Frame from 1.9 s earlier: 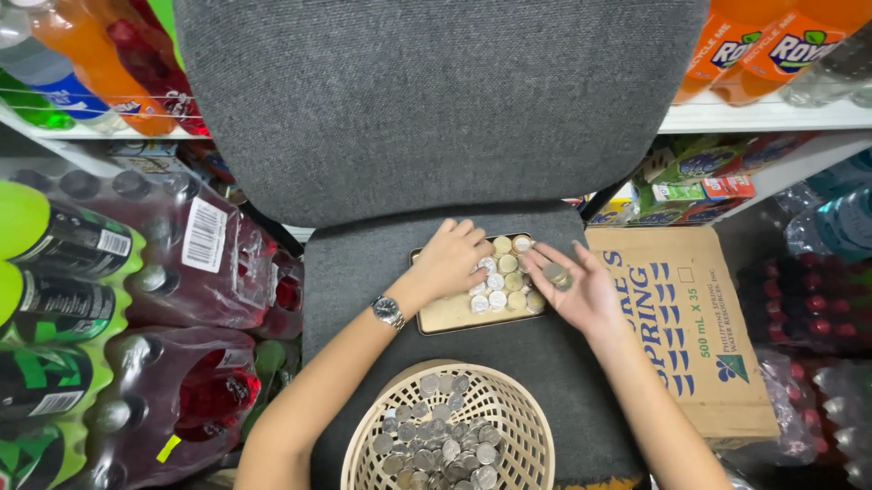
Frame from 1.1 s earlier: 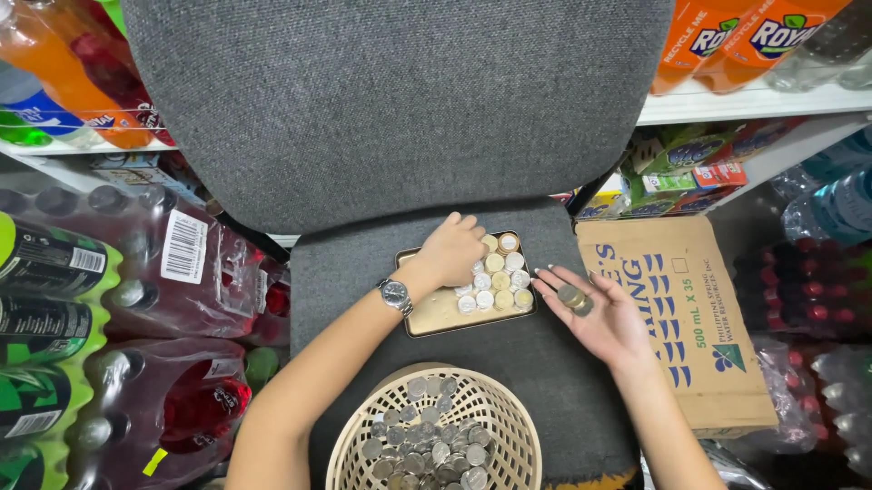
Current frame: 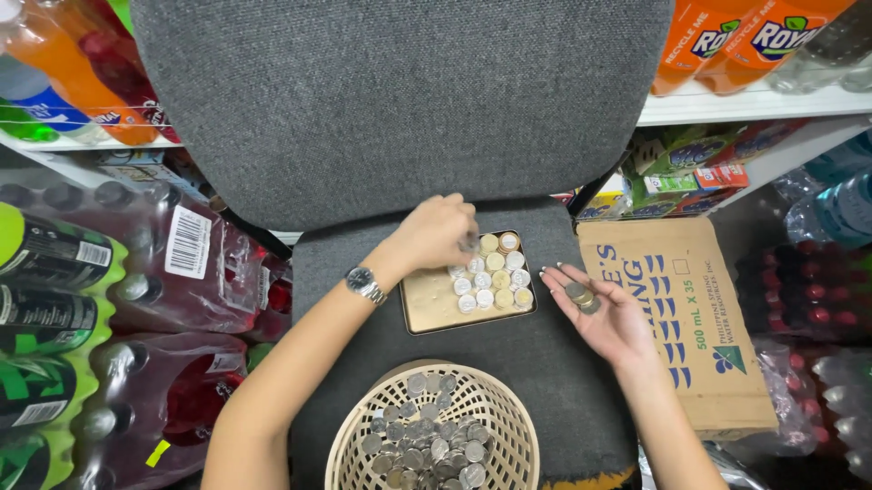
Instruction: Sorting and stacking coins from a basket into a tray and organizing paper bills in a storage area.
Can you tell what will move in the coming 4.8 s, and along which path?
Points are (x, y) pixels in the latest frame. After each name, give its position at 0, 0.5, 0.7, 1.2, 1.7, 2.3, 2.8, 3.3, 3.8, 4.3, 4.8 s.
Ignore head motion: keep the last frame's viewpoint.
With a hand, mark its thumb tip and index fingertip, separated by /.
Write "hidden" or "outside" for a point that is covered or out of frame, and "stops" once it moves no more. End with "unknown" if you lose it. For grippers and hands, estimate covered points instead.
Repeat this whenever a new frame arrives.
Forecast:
small stack of brass-colored coins: (582, 295) (503, 264) hidden hidden hidden hidden (522, 307) (494, 303) (504, 320) (486, 341) (460, 349)
small stack of silver coins: (469, 242) (390, 290) (386, 302) (388, 303) (388, 303) (385, 303) (376, 303) hidden hidden hidden hidden
left hand: (468, 262)/(469, 243) (390, 300)/(381, 284) (384, 314)/(377, 298) (383, 314)/(377, 300) (382, 317)/(376, 303) (382, 319)/(378, 300) (374, 318)/(373, 292) (474, 317)/(473, 285) (494, 337)/(506, 305) (480, 364)/(477, 326) (461, 372)/(451, 337)
right hand: (595, 281)/(563, 265) (492, 276)/(494, 265) (477, 270)/(485, 258) (474, 270)/(485, 261) (474, 267)/(485, 259) (528, 357)/(531, 357) (568, 271)/(506, 283) (506, 308)/(486, 277) (517, 315)/(502, 278) (511, 350)/(499, 347) (440, 451)/(427, 432)

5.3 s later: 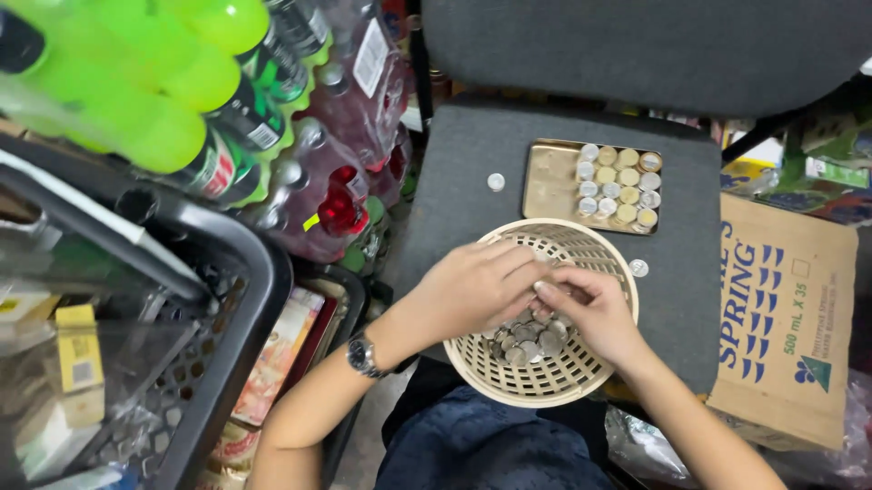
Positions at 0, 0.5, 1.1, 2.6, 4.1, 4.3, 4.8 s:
small stack of silver coins: (496, 181) (496, 181) (496, 181) hidden (496, 183) (498, 186) (521, 180)
left hand: (535, 292)/(541, 274) (490, 280)/(496, 273) (499, 274)/(504, 267) (619, 177)/(639, 138) (491, 192)/(497, 178) (494, 195)/(495, 180) (496, 178)/(495, 173)
right hand: (538, 290)/(532, 286) (492, 354)/(481, 343) (492, 355)/(497, 349) (657, 178)/(647, 174) (656, 191)/(664, 193) (655, 257)/(664, 254) (628, 270)/(635, 259)

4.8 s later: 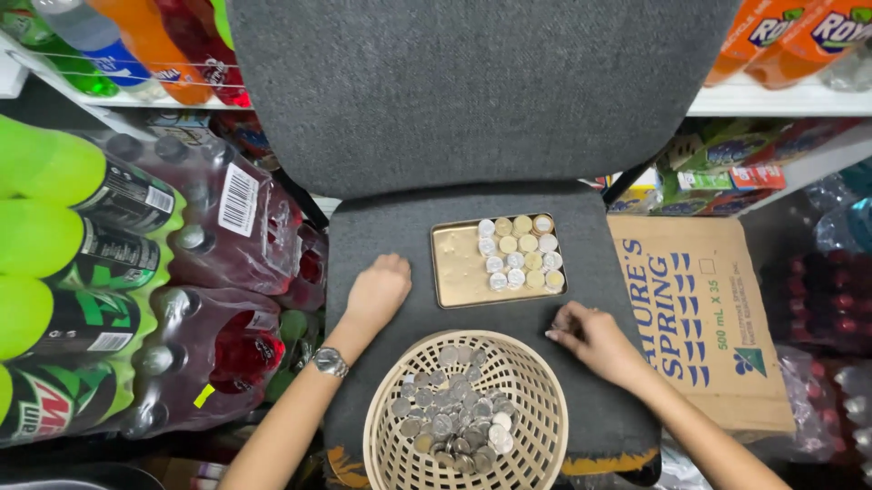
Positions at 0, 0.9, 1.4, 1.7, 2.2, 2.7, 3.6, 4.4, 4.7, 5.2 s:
small stack of silver coins: (427, 273) (465, 261) (492, 267) (506, 266) (490, 276) (481, 269) (451, 253) (478, 240) (507, 228) (529, 227)
left hand: (405, 274)/(402, 268) (462, 266)/(471, 255) (468, 293)/(477, 281) (458, 266)/(456, 256) (478, 274)/(476, 269) (458, 272)/(472, 260) (447, 248)/(460, 247) (477, 239)/(486, 236) (516, 250)/(524, 210) (525, 227)/(536, 186)
right hand: (552, 336)/(555, 323) (479, 258)/(471, 254) (499, 264)/(490, 254) (511, 264)/(499, 253) (497, 272)/(484, 264) (493, 267)/(482, 254) (475, 276)/(480, 247) (483, 250)/(481, 241) (511, 245)/(512, 238) (529, 235)/(525, 218)

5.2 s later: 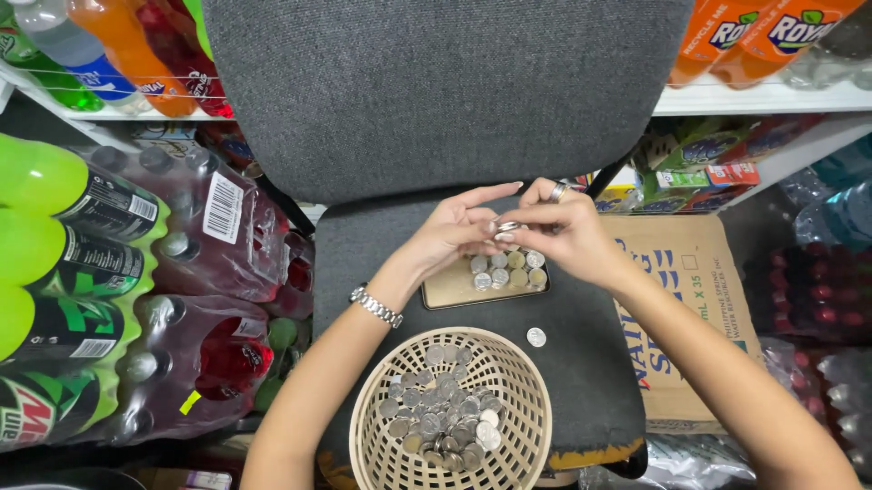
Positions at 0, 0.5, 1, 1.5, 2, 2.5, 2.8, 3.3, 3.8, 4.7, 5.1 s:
left hand: (501, 227)/(512, 188) (508, 246)/(505, 195) (498, 238)/(500, 198) (463, 263)/(462, 247) (465, 263)/(464, 248) (466, 264)/(465, 251) (465, 265)/(467, 253) (457, 247)/(460, 237) (404, 258)/(412, 249) (352, 341)/(365, 312) (374, 382)/(382, 346)
right hand: (504, 235)/(501, 218) (510, 241)/(496, 224) (495, 223)/(493, 217) (495, 241)/(494, 233) (495, 240)/(499, 236) (507, 219)/(514, 218) (509, 220)/(515, 217) (578, 235)/(581, 230) (522, 399)/(512, 381) (406, 457)/(399, 443) (486, 404)/(475, 374)

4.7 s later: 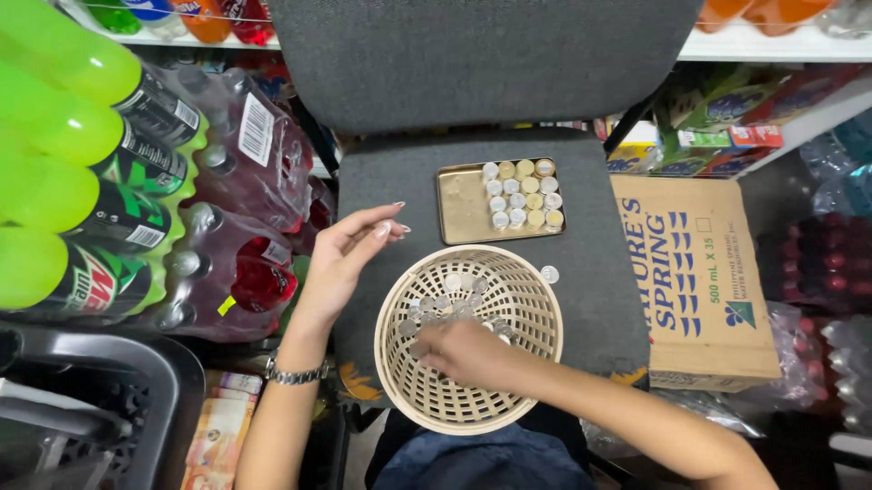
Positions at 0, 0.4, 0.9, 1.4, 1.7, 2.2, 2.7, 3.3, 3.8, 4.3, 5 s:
gold and silver two-tone coin: hidden (496, 294) (609, 266) (679, 244) (637, 241) (591, 249) (586, 260) stops
handful of silver coins: hidden hidden hidden hidden hidden hidden hidden hidden hidden (466, 310) (512, 307)
left hand: (390, 229)/(401, 207) (410, 263)/(417, 235) (436, 270)/(444, 242) (464, 242)/(465, 211) (443, 253)/(444, 222) (467, 395)/(497, 364) (458, 396)/(444, 391) (445, 365)/(441, 362) (446, 369)/(444, 373) (446, 330)/(448, 329) (449, 291)/(458, 303)
right hand: (428, 358)/(422, 347) (509, 299)/(499, 275) (617, 274)/(613, 251) (685, 249)/(687, 235) (644, 240)/(649, 241) (596, 245)/(596, 243) (593, 252)/(595, 241) (470, 365)/(465, 353) (467, 368)/(462, 356) (478, 316)/(463, 295) (508, 271)/(492, 280)

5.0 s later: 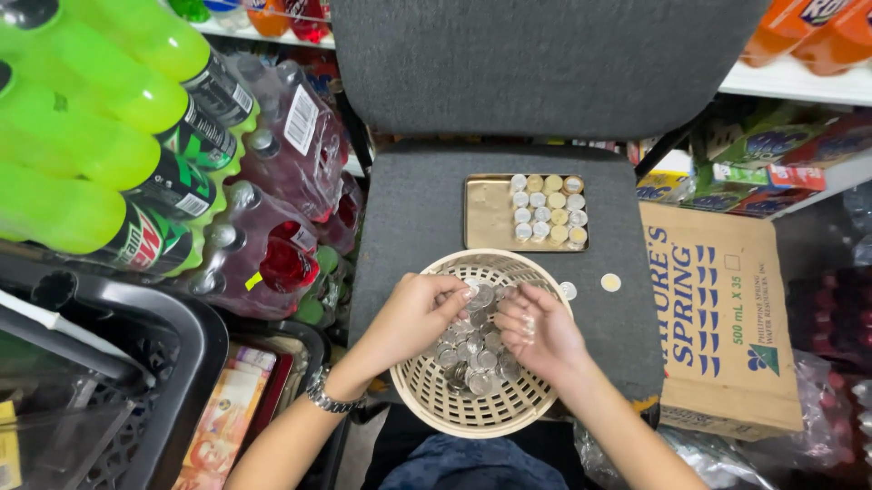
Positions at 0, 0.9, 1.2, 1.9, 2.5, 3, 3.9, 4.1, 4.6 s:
handful of silver coins: (526, 321) (507, 302) (495, 290) (507, 310) (511, 316) (489, 303) (460, 336) (455, 343) hidden
left hand: (466, 296)/(473, 309) (488, 287)/(496, 297) (490, 278)/(497, 285) (485, 261)/(489, 275) (513, 294)/(512, 300) (474, 290)/(463, 280) (418, 305)/(420, 296) stops
right hand: (526, 285)/(509, 292) (534, 277)/(490, 260) (504, 300)/(486, 279) (523, 277)/(500, 277) (546, 272)/(487, 271) (499, 302)/(480, 301) (445, 359)/(452, 364) (457, 333)/(449, 342) (461, 343)/(458, 341)

